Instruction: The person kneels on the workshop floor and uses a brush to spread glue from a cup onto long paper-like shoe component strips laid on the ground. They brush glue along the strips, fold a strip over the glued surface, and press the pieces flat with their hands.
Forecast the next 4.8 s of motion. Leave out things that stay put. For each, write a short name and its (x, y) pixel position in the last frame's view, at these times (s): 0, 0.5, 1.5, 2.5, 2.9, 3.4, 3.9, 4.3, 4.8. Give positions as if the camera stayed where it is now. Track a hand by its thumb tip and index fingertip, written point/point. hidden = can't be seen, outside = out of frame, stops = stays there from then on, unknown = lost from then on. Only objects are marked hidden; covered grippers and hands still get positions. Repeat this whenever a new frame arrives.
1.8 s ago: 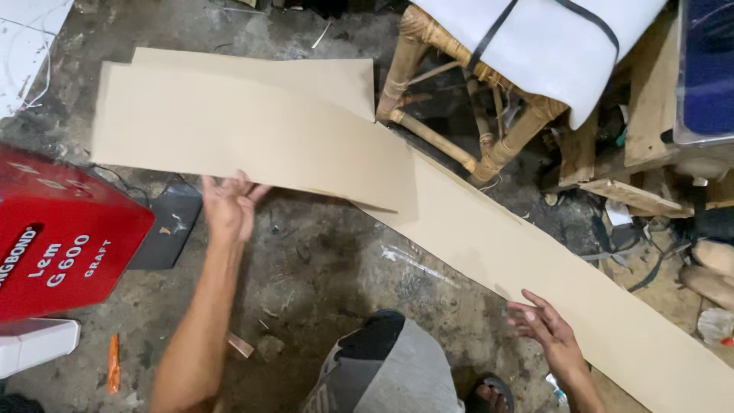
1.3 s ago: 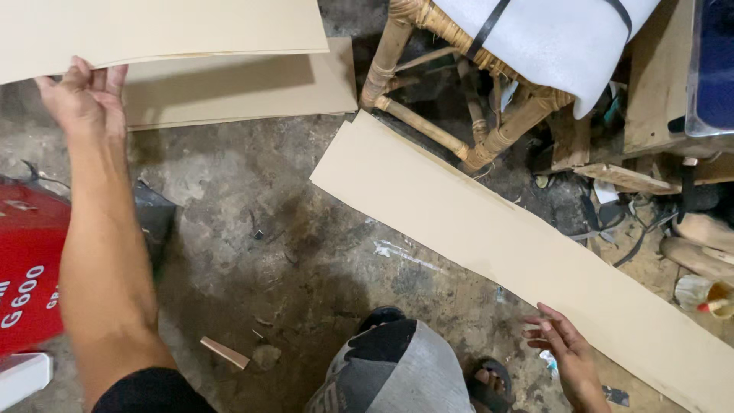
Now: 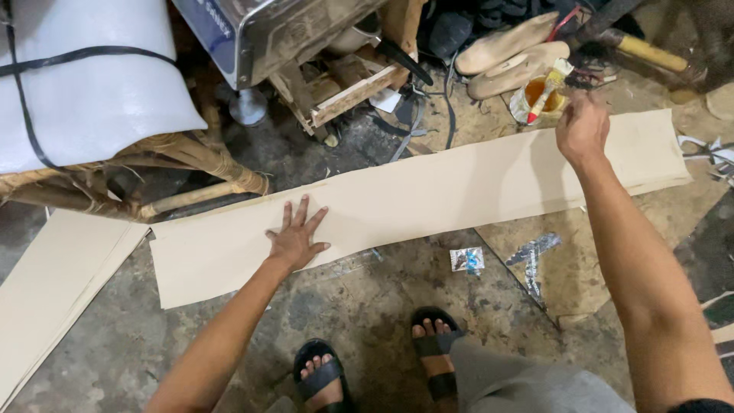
red-tipped glue brush: (547, 92) (549, 100) (564, 90) (637, 130) (351, 210) (540, 105) (711, 167) (535, 207) (651, 180)
left hand: (326, 248)/(324, 211) (316, 258)/(312, 219) (309, 256)/(306, 217) (303, 267)/(295, 223) (302, 264)/(293, 220) stops
right hand: (570, 108)/(568, 103) (555, 105)/(547, 98) (547, 97)/(554, 90) (627, 122)/(631, 125) (346, 213)/(347, 210) (536, 103)/(548, 99) (697, 151)/(694, 153) (524, 207)/(524, 205) (641, 167)/(634, 169)

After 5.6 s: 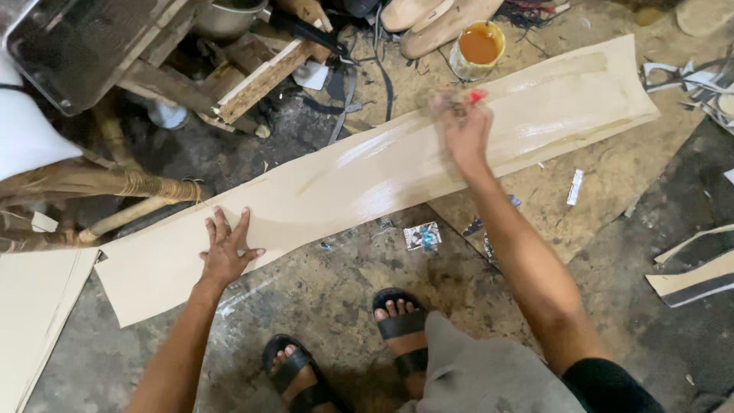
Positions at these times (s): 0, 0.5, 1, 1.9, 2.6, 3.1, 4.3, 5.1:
long beige strip: (384, 170) (384, 170) (384, 170) (384, 170) (384, 170) (501, 129) (463, 136) (463, 136)
red-tipped glue brush: (456, 100) (499, 67) (459, 135) (335, 213) (646, 47) (497, 34) (311, 175) (520, 22)
left hand: (266, 254)/(248, 210) (265, 255)/(249, 210) (265, 257)/(249, 212) (265, 256)/(248, 211) (281, 250)/(268, 208) (391, 197)/(377, 159) (379, 246)/(357, 207) (329, 232)/(323, 200)
right hand: (439, 100)/(439, 94) (503, 73)/(506, 74) (451, 141)/(451, 142) (336, 215)/(332, 208) (630, 41)/(663, 33) (505, 31)/(511, 21) (298, 172)/(299, 170) (513, 24)/(525, 18)

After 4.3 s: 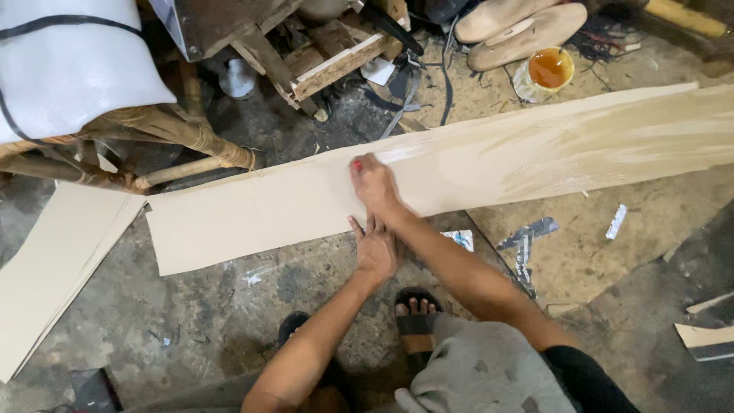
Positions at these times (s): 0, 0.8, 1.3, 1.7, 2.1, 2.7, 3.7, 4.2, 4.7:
red-tipped glue brush: (360, 168) (594, 56) (571, 180) (320, 231) (545, 180) (562, 157) (377, 199) (577, 66) (433, 130)
left hand: (408, 248)/(393, 207) (362, 226)/(362, 194) (261, 250)/(275, 219) (262, 256)/(276, 225) (260, 255)/(278, 226) (262, 252)/(278, 223) (266, 248)/(278, 223) (269, 248)/(278, 223) (275, 248)/(284, 219)
right hand: (349, 162)/(350, 160) (586, 57)/(600, 53) (565, 171)/(560, 179) (318, 238)/(319, 235) (536, 173)/(537, 172) (540, 155)/(538, 148) (379, 201)/(378, 198) (566, 66)/(581, 63) (423, 131)/(427, 134)

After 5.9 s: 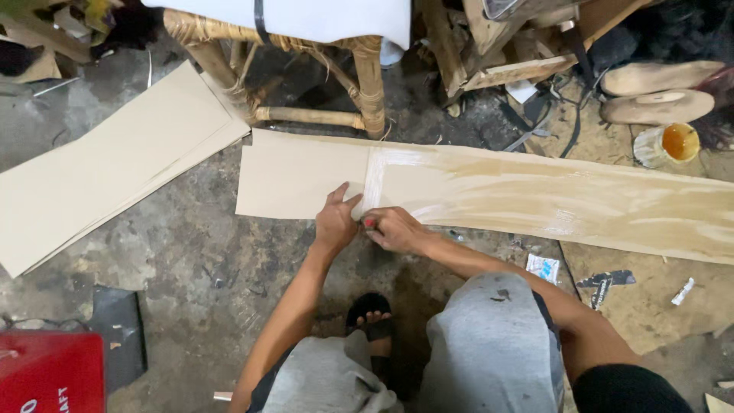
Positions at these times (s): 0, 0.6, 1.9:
red-tipped glue brush: (370, 220) (436, 184) (423, 188)
left hand: (355, 226)/(359, 196) (349, 212)/(360, 194) (337, 215)/(357, 200)
right hand: (372, 232)/(375, 227) (429, 199)/(422, 186) (411, 200)/(411, 195)

